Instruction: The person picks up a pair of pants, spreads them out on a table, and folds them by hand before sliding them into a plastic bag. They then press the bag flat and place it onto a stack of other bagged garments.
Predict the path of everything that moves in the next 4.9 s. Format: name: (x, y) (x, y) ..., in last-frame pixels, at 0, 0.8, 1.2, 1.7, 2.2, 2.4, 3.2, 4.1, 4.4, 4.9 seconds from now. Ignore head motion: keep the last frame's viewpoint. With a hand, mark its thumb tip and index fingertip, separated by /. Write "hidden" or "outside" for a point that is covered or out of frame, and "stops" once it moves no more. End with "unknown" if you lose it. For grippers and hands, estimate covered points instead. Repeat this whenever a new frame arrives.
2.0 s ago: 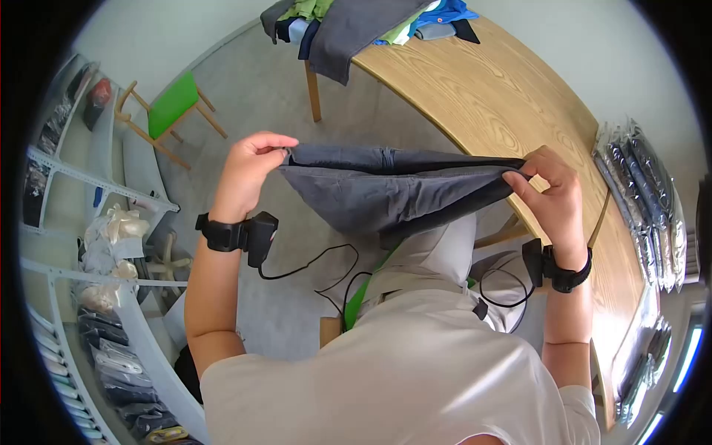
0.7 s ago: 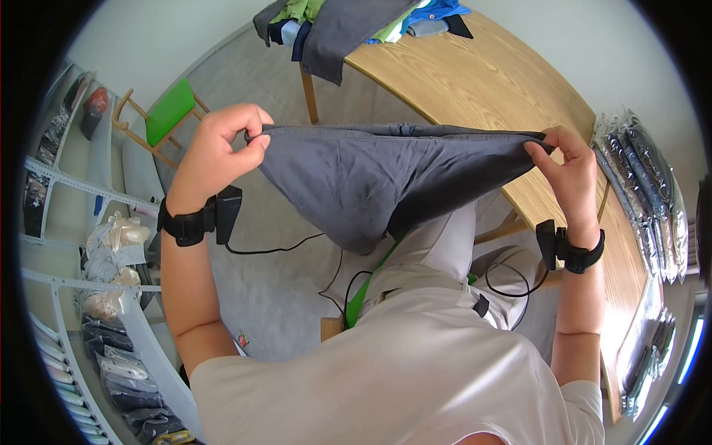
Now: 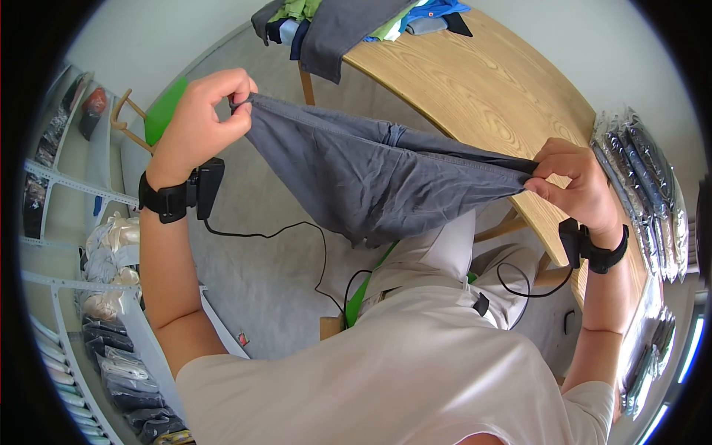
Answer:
dark grey pants: (378, 180) (384, 135) (365, 114) (342, 121) (346, 127) (350, 130) (372, 162) (388, 174) (401, 173) (426, 138)
left hand: (237, 109)/(227, 104) (241, 52)/(251, 44) (213, 44)/(232, 34) (225, 70)/(241, 62) (222, 79)/(229, 75) (232, 74)/(239, 61) (375, 89)/(377, 83) (379, 127)/(378, 85) (397, 140)/(392, 122) (429, 67)/(433, 44)
right hand: (531, 187)/(542, 183) (530, 91)/(530, 84) (513, 26)/(498, 26) (466, 51)/(443, 47) (483, 67)/(468, 57) (482, 63)/(476, 59) (380, 96)/(376, 97) (412, 145)/(397, 126) (423, 138)/(407, 119) (467, 148)/(467, 113)

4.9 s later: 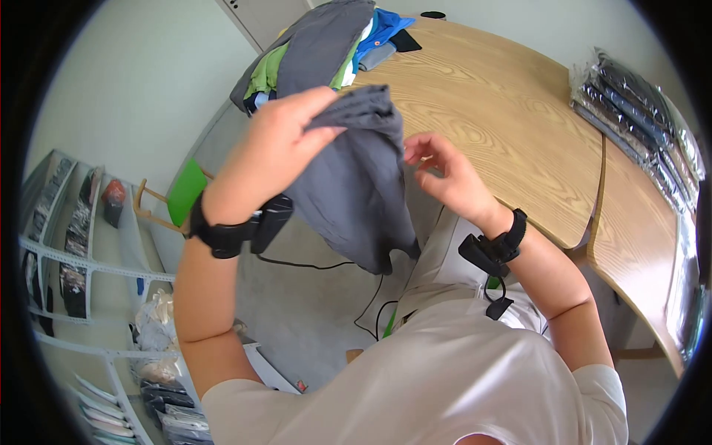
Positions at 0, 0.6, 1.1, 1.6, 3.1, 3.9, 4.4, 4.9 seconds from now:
dark grey pants: (356, 189) (236, 170) (256, 215) (642, 208) (586, 191) (591, 190) (586, 193) (584, 183)
right hand: (418, 173)/(406, 142) (397, 213)/(394, 176) (491, 232)/(489, 215) unknown

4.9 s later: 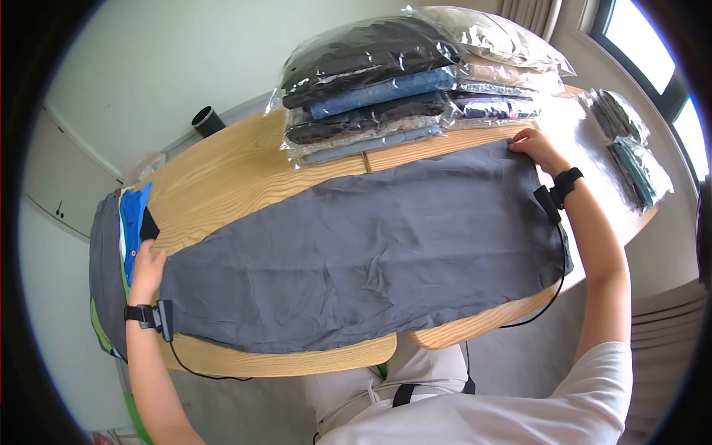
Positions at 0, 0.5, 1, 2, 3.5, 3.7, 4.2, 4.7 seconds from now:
dark grey pants: (365, 254) (390, 247) (383, 247) (367, 248) (337, 271) (355, 266) (355, 276) (328, 293)
left hand: (163, 255)/(154, 245) (372, 213)/(384, 180) unknown
right hand: (508, 145)/(511, 143) (511, 137)/(513, 136) (579, 223)/(574, 227) (578, 243)/(576, 243) (386, 210)/(397, 170) (472, 170)/(475, 144) (542, 269)/(539, 238) (561, 260)/(559, 239)

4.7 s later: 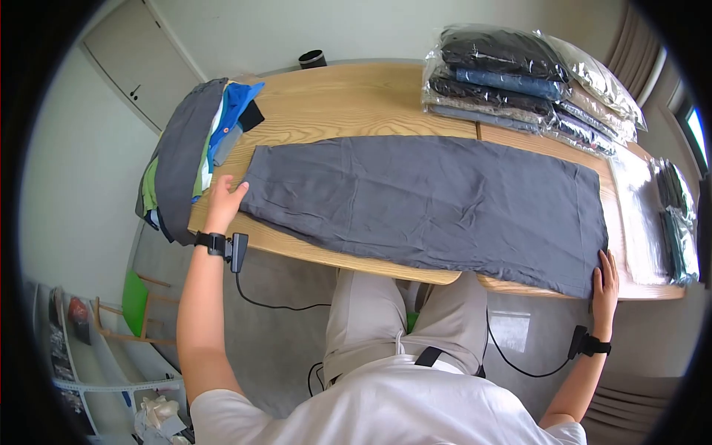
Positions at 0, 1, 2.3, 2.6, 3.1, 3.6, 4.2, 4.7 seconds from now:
dark grey pants: (428, 204) (510, 205) (476, 213) (479, 215) (474, 216) (475, 214) (459, 209) (461, 211)
left hand: (244, 183)/(233, 172) (443, 243)/(444, 208) (399, 243)/(373, 230) (399, 245)/(375, 231) (349, 227)/(349, 234) (363, 194)/(357, 190) (330, 216)/(324, 221) (334, 216)/(325, 220)
right hand: (599, 270)/(603, 253) (444, 187)/(430, 194) (567, 204)/(559, 191) (558, 223)/(554, 212) (568, 239)/(579, 225) (555, 245)/(570, 226) (529, 254)/(543, 232) (544, 236)/(560, 224)

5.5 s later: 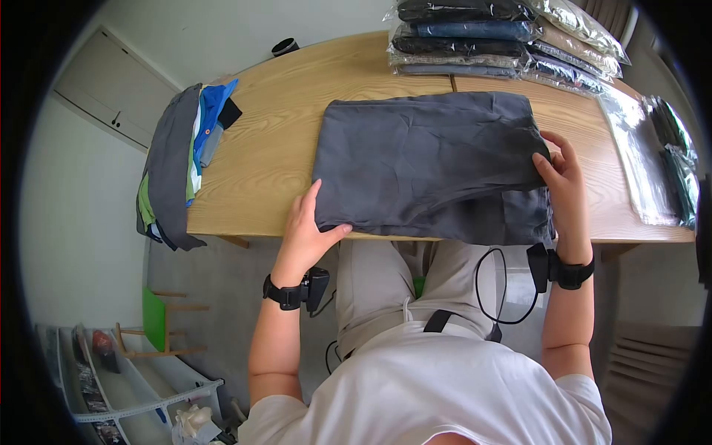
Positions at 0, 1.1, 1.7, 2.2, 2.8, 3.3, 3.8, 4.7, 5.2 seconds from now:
dark grey pants: (432, 167) (437, 164) (439, 161) (490, 161) (503, 168) (491, 161) stops
left hand: (347, 227)/(318, 180) (312, 221)/(311, 194) (320, 181)/(323, 183) (498, 114)/(497, 89) (465, 255)/(483, 196) (452, 240)/(469, 193) (455, 237)/(471, 196) (444, 242)/(472, 206) (433, 228)/(468, 214)
right hand: (535, 155)/(538, 135) (537, 186)/(540, 173) (526, 206)/(528, 190) (527, 206)/(528, 191) (559, 179)/(543, 174) (529, 112)/(528, 106) (535, 130)/(536, 143) (552, 221)/(555, 209) (523, 232)/(508, 204)

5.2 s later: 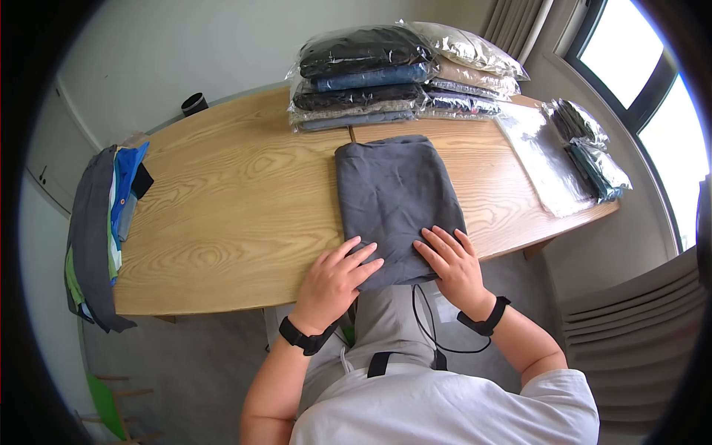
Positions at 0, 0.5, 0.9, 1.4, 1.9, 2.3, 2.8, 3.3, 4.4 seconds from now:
dark grey pants: (398, 209) (378, 255) (368, 247) (363, 232) (364, 218) (394, 245) (405, 294) (392, 328) (315, 241)
left hand: (350, 281)/(380, 262) (323, 328)/(350, 314) (303, 252)/(313, 248) (317, 224)/(309, 214) (327, 228)/(321, 209) (346, 265)/(363, 250) (378, 333)/(379, 339) (372, 379)/(362, 390) (264, 237)/(255, 218)
right hand: (438, 264)/(418, 243) (452, 272)/(452, 258) (412, 267)/(404, 244) (401, 188)/(401, 208) (406, 208)/(401, 193) (423, 241)/(433, 195) (431, 289)/(432, 276) (451, 313)/(414, 283) (512, 207)/(508, 204)

